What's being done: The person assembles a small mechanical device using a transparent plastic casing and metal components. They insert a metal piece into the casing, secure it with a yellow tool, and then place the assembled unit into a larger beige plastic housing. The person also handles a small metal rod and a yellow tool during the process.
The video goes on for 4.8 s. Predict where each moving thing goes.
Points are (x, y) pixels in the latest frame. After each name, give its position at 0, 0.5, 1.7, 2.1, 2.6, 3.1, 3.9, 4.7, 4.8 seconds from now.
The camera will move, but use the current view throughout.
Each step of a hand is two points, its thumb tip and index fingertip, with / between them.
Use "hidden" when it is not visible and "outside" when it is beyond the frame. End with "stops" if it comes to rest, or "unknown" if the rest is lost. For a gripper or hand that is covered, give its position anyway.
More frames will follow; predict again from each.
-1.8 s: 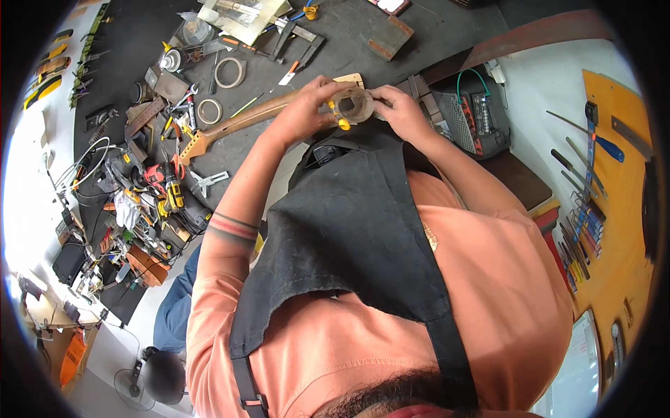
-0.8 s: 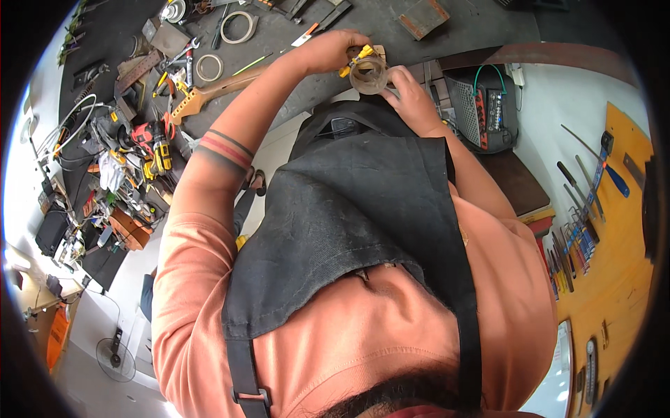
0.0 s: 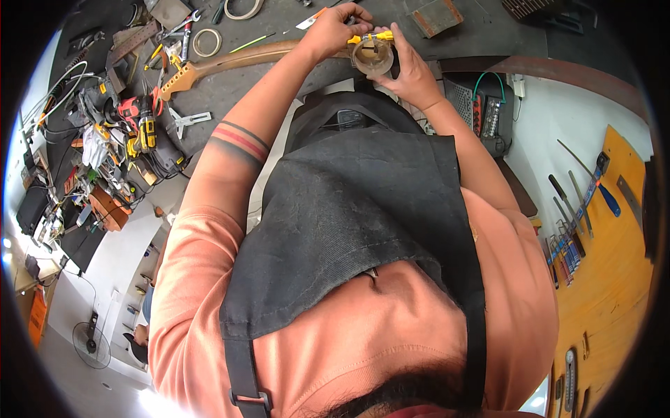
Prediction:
transparent plastic router base with yellow knob: (373, 55) (373, 56) (376, 57) (373, 49) (372, 50) (368, 41) (369, 32) (361, 24) (360, 22)
long slotted metal bracket: hidden hidden (373, 80) (366, 80) (365, 83) (377, 82) (401, 63) (390, 40) (389, 42)
left hand: (365, 26)/(364, 20) (366, 76)/(367, 28) (362, 75)/(364, 41) (354, 72)/(358, 41) (354, 74)/(359, 41) (355, 65)/(356, 47) (373, 60)/(364, 47) (374, 47)/(370, 47) (373, 46)/(370, 46)
right hand: (372, 76)/(392, 26) (372, 78)/(397, 28) (379, 76)/(387, 43) (386, 67)/(390, 40) (374, 76)/(371, 70) (380, 80)/(373, 76) (406, 54)/(400, 49) (391, 51)/(399, 38) (395, 47)/(398, 39)

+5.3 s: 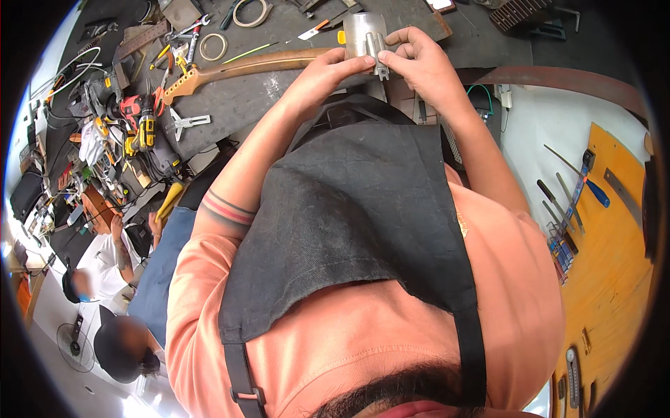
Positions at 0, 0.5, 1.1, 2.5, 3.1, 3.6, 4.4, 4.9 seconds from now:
transparent plastic router base with yellow knob: (363, 40) (369, 44) (376, 47) (362, 66) (362, 66) (370, 54) (363, 17) (362, 13)
long slotted metal bracket: (376, 55) (377, 56) (380, 67) (359, 87) (360, 87) (365, 78) (370, 37) (366, 33)
small slotted metal block with roller: hidden hidden hidden hidden hidden (351, 70) (298, 66) (322, 67)
left hand: (370, 58)/(369, 62) (368, 59)/(375, 67) (375, 72)/(377, 70) (350, 83)/(359, 48) (352, 82)/(357, 48) (355, 75)/(354, 37) (297, 73)/(307, 51) (325, 81)/(324, 56)
right hand: (381, 53)/(388, 45) (379, 51)/(390, 23) (379, 51)/(401, 31) (360, 84)/(368, 47) (360, 84)/(367, 49) (364, 81)/(379, 47) (371, 31)/(360, 25) (374, 26)/(354, 25)

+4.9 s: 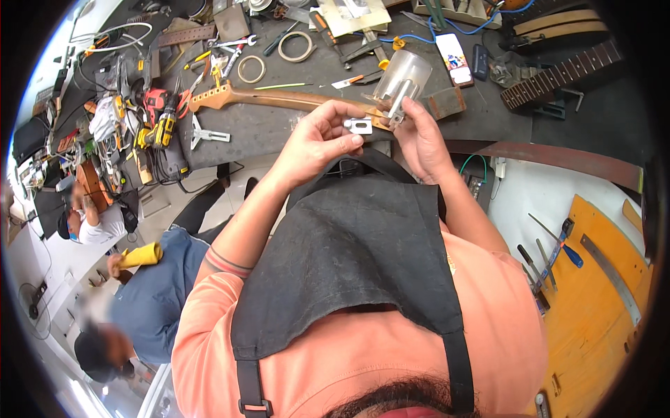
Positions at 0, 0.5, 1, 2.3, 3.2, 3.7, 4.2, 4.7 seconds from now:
transparent plastic router base with yellow knob: (401, 84) (381, 85) (268, 164) (167, 238) (150, 299) (214, 338) (367, 201) (393, 132)
long slotted metal bracket: (400, 102) (380, 102) (280, 162) (171, 239) (175, 321) hidden hidden hidden
small slotted metal block with roller: (359, 125) (335, 136) (252, 216) (174, 257) hidden hidden (352, 191) (388, 133)
left hand: (359, 139)/(361, 115) (331, 141)/(337, 134) (239, 217)/(248, 217) (180, 261)/(169, 256) (169, 297)/(152, 297) (227, 301)/(196, 287) (341, 211)/(335, 190) (387, 145)/(380, 135)
right hand: (409, 98)/(390, 92) (392, 98)/(370, 94) (288, 151)/(262, 162) (168, 234)/(168, 242) (170, 305)/(129, 287) (213, 323)/(188, 339) (367, 222)/(369, 208) (399, 140)/(389, 115)

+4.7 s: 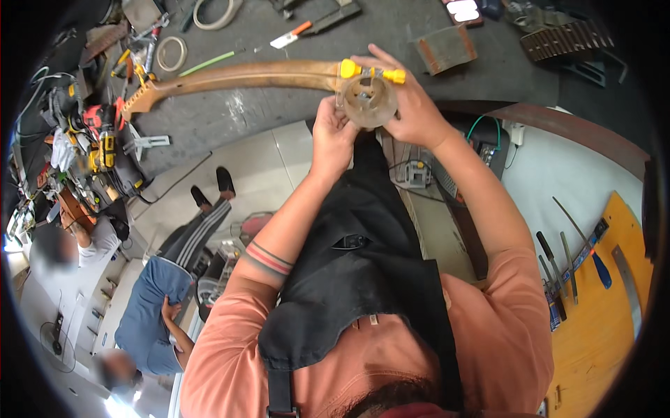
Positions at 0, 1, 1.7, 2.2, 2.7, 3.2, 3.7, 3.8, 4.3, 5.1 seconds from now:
left hand: (364, 113)/(353, 100) (359, 117)/(349, 101) (358, 118)/(348, 101) (360, 117)/(348, 101) (358, 116)/(355, 98) (356, 115)/(351, 98) (353, 115)/(349, 98) (352, 115)/(348, 97) (352, 113)/(349, 98) (342, 111)/(344, 97)
right hand: (379, 107)/(359, 72) (367, 121)/(355, 72) (369, 109)/(357, 68) (364, 120)/(354, 71) (356, 119)/(355, 69) (355, 122)/(353, 67) (353, 123)/(352, 68) (352, 122)/(352, 66) (350, 121)/(351, 68) (345, 118)/(347, 65)

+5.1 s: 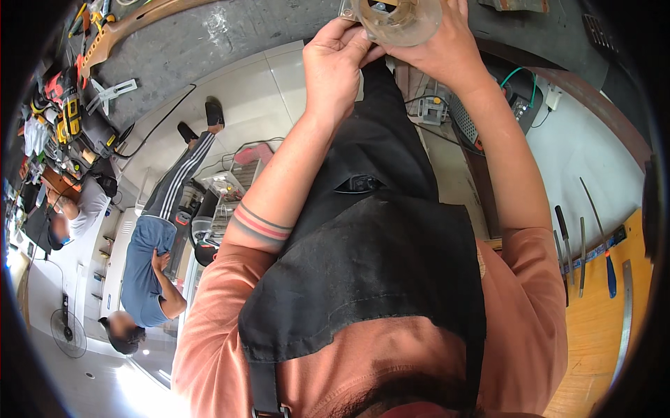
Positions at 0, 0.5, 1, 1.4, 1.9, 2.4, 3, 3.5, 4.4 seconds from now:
transparent plastic router base with yellow knob: (397, 15) (383, 2) outside outside outside (46, 307) (90, 368) (60, 356) hidden
long slotted metal bracket: hidden hidden hidden hidden (315, 42) (56, 325) (112, 381) (79, 360) hidden
small slotted metal block with roller: (381, 7) (374, 6) outside (301, 19) (148, 149) (82, 337) (123, 370) (100, 362) (52, 337)
left hand: (367, 29)/(370, 13) (360, 24)/(361, 13) (344, 20)/(345, 9) (332, 16)/(335, 5) (278, 57)/(278, 38) (101, 326)/(87, 335) (131, 362)/(121, 362) (111, 364)/(95, 356) (58, 320)/(55, 351)
right hand: (371, 38)/outside (361, 33)/outside (350, 26)/outside (341, 23)/outside (283, 61)/outside (69, 349)/(59, 282) (127, 401)/(92, 330) (105, 387)/(58, 308) unknown

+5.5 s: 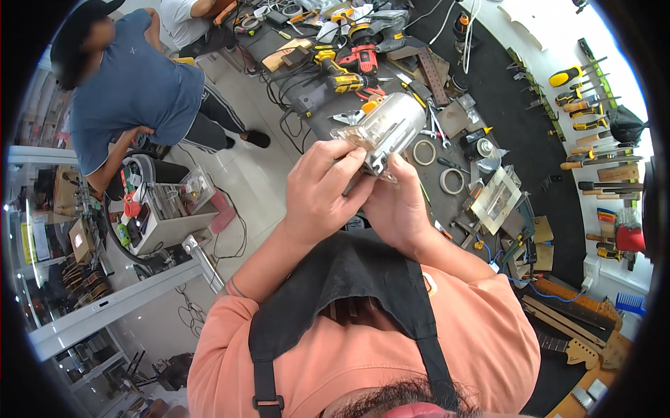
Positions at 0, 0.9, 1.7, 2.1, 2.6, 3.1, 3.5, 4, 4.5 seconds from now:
transparent plastic router base with yellow knob: (386, 127) (336, 137) (328, 144) (353, 149) (352, 149) (344, 147) (351, 145) (365, 133) (380, 134)
long slotted metal bracket: (388, 144) (343, 148) (351, 152) (367, 156) (367, 149) (363, 146) (368, 145) (374, 147) (380, 151)
small slotted metal block with roller: (371, 165) (321, 172) (332, 171) (355, 166) (357, 162) (353, 167) (358, 165) (362, 173) (366, 174)
left hand: (367, 174)/(364, 150) (326, 182)/(313, 162) (333, 185)/(320, 157) (355, 181)/(350, 154) (360, 175)/(354, 152) (356, 181)/(348, 153) (358, 178)/(352, 152) (362, 186)/(358, 161) (364, 185)/(363, 161)
right hand: (397, 155)/(354, 144) (353, 154)/(309, 151) (370, 145)/(314, 147) (378, 152)/(329, 151) (380, 149)/(333, 149) (380, 146)/(324, 153) (384, 144)/(323, 151) (383, 157)/(337, 149) (382, 168)/(349, 148)

